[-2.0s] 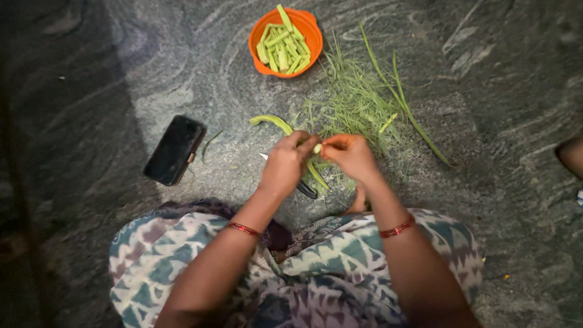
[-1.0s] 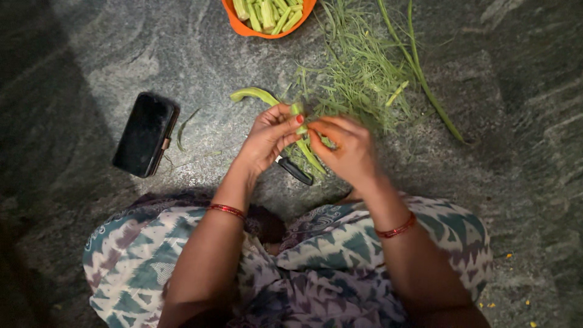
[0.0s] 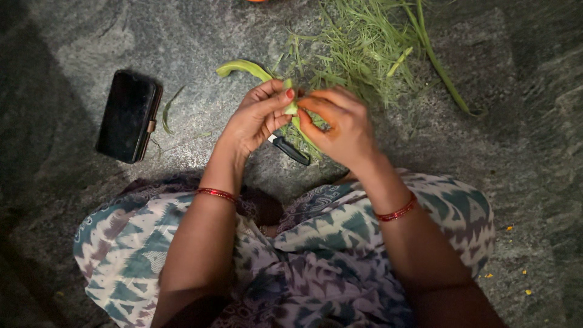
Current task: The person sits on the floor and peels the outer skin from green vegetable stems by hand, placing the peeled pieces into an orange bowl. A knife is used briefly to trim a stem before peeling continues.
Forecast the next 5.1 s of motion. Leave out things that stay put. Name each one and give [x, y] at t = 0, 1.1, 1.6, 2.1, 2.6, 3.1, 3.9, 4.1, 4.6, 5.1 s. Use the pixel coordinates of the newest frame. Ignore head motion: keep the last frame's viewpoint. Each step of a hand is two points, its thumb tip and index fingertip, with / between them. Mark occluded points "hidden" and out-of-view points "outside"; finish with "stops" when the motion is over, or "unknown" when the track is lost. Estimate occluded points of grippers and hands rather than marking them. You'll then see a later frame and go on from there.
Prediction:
short green drumstick piece: [290, 97] [292, 101] [299, 115] [304, 98] [310, 103] [302, 91] [318, 101] [307, 95] [310, 101] [306, 102]
left hand: [289, 93]/[291, 89] [291, 94]/[290, 92] [296, 105]/[303, 103] [303, 110]/[304, 87] [312, 114]/[317, 92] [296, 93]/[301, 72] [318, 113]/[318, 90] [298, 99]/[304, 77] [311, 116]/[305, 91] [317, 114]/[312, 97]
right hand: [301, 111]/[301, 102] [302, 114]/[303, 106] [342, 83]/[340, 79] [315, 102]/[315, 95] [323, 107]/[321, 105] [325, 99]/[322, 101] [331, 104]/[329, 106] [337, 104]/[336, 107] [323, 107]/[322, 102] [324, 109]/[320, 104]

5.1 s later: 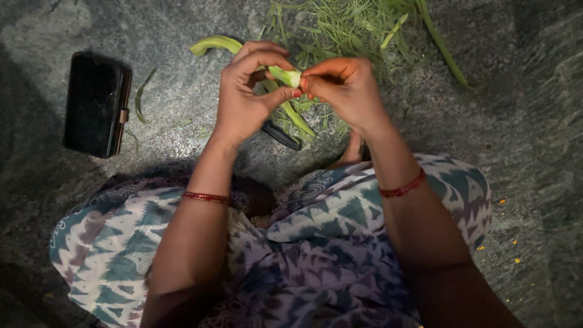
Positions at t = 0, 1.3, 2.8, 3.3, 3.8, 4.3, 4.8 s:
left hand: [300, 90]/[292, 71] [298, 93]/[301, 73] [288, 76]/[295, 73] [277, 68]/[284, 64] [281, 74]/[290, 67] [279, 72]/[287, 60] [279, 72]/[280, 62]
right hand: [306, 83]/[303, 78] [305, 85]/[302, 83] [307, 79]/[310, 80] [312, 84]/[307, 78] [302, 90]/[303, 86] [310, 90]/[307, 88] [298, 96]/[298, 91]

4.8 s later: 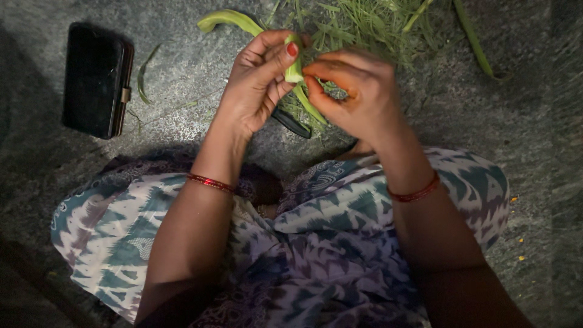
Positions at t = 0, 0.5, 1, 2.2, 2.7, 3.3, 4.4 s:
short green drumstick piece: [293, 59] [294, 60] [314, 78] [314, 59] [299, 45] [306, 53] [309, 54]
left hand: [290, 50]/[292, 38] [294, 50]/[293, 41] [312, 73]/[322, 49] [316, 75]/[323, 48] [298, 58]/[294, 23] [308, 67]/[309, 42] [308, 53]/[318, 31]
right hand: [310, 77]/[310, 72] [308, 78]/[311, 74] [353, 51]/[352, 52] [333, 60]/[328, 57] [333, 60]/[327, 63] [323, 62]/[320, 54] [336, 55]/[332, 53]

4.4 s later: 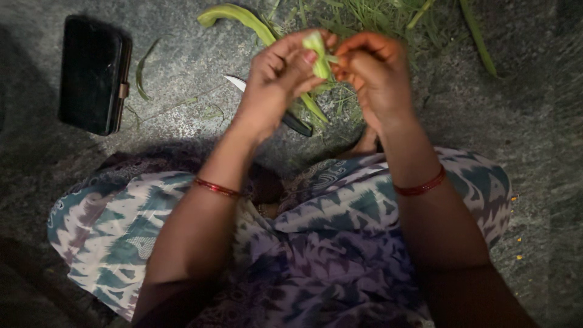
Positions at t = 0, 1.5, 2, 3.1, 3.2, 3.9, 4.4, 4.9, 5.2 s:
short green drumstick piece: [318, 56] outside hidden hidden hidden hidden hidden hidden hidden
long curved pale green drumstick: [271, 42] [271, 42] [275, 10] outside outside [213, 44] [208, 31] [175, 48] [186, 22]
black-handled knife: [272, 108] [272, 108] [272, 108] [272, 108] [272, 108] [272, 108] [272, 108] [295, 71] [348, 17]
left hand: [316, 55]/[327, 33] outside [57, 177]/[29, 179] [51, 193]/[45, 183] [72, 203]/[71, 190] [83, 222]/[80, 212] [90, 131]/[52, 104] [190, 40]/[191, 33] [207, 7]/[207, 4]
right hand: [344, 57]/[341, 56] [321, 75]/[319, 73] [304, 77]/[312, 57] outside/[270, 17] [270, 0]/[264, 17] [284, 44]/[284, 35] [281, 43]/[275, 21] [311, 48]/[306, 27] [348, 3]/outside

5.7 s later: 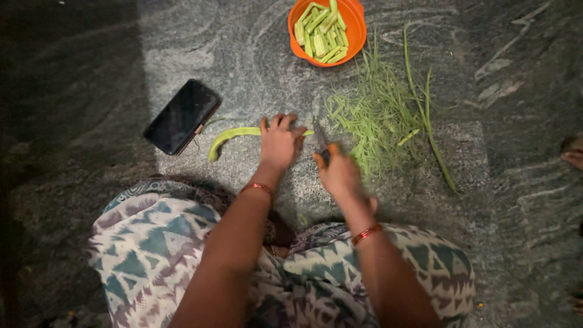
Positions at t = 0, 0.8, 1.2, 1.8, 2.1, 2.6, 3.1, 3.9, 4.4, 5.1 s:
long curved pale green drumstick: [257, 131] [266, 140] [298, 163] [259, 95] [290, 87] [274, 132] [279, 135] [271, 140] [275, 140] [270, 140]
black-handled knife: [322, 146] [349, 160] [380, 191] [415, 227] [392, 160] [343, 153] [325, 150] [318, 159] [315, 152] [307, 158]
left hand: [302, 138]/[304, 130] [301, 148]/[304, 140] [317, 165]/[321, 157] [233, 66]/[241, 56] [285, 82]/[290, 81] [314, 136]/[314, 133] [312, 140]/[314, 133] [310, 140]/[313, 134] [301, 144]/[308, 136] [300, 139]/[307, 130]
right hand: [316, 154]/[330, 151] [342, 154]/[347, 155] [341, 161]/[339, 158] [365, 200]/[365, 193] [369, 171]/[371, 162] [335, 156]/[342, 157] [325, 156]/[333, 159] [324, 164]/[328, 162] [318, 156]/[326, 158] [317, 162]/[320, 160]

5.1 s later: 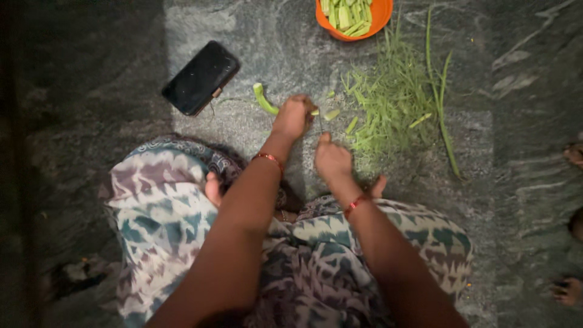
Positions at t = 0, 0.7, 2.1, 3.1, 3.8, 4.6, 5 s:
long curved pale green drumstick: [278, 111] [282, 117] [292, 118] [293, 128] [302, 118] [306, 130] [315, 121]
black-handled knife: [322, 133] [317, 132] [316, 136] [328, 148] [315, 141] [318, 151] hidden
left hand: [309, 114]/[318, 106] [303, 123]/[308, 120] [304, 129]/[306, 126] [285, 127]/[296, 116] [304, 124]/[300, 116] [302, 132]/[302, 126] [312, 127]/[312, 116]
right hand: [323, 140]/[326, 139] [316, 139]/[323, 142] [316, 145]/[321, 147] [327, 159]/[335, 158] [315, 153]/[322, 156] [317, 158]/[321, 159] [329, 167]/[337, 157]

